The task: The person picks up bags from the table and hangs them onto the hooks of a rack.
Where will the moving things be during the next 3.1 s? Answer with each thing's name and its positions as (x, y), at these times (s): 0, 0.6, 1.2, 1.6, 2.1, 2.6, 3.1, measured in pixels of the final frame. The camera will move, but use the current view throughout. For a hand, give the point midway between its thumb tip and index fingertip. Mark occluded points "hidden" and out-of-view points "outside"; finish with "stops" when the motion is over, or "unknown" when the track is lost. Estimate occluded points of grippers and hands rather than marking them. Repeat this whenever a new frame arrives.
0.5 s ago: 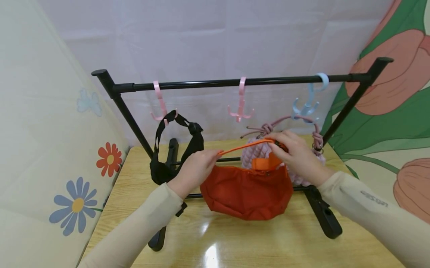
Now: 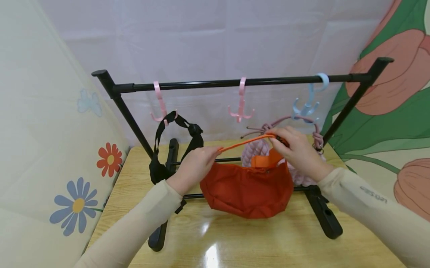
orange shoulder bag: (247, 189) (247, 184) (246, 179) (245, 176) (245, 173) (243, 169) (242, 168)
left hand: (224, 152) (222, 145) (219, 139) (217, 136) (216, 132) (214, 127) (213, 125)
right hand: (270, 137) (270, 128) (271, 117) (271, 111) (271, 108) (270, 106) (268, 104)

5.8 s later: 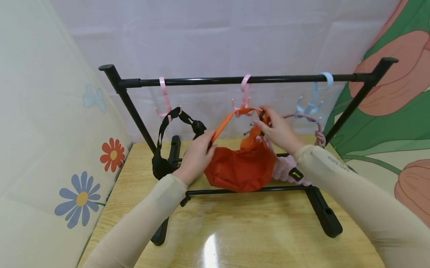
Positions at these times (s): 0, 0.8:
left hand: (219, 139) (214, 148)
right hand: (260, 111) (270, 130)

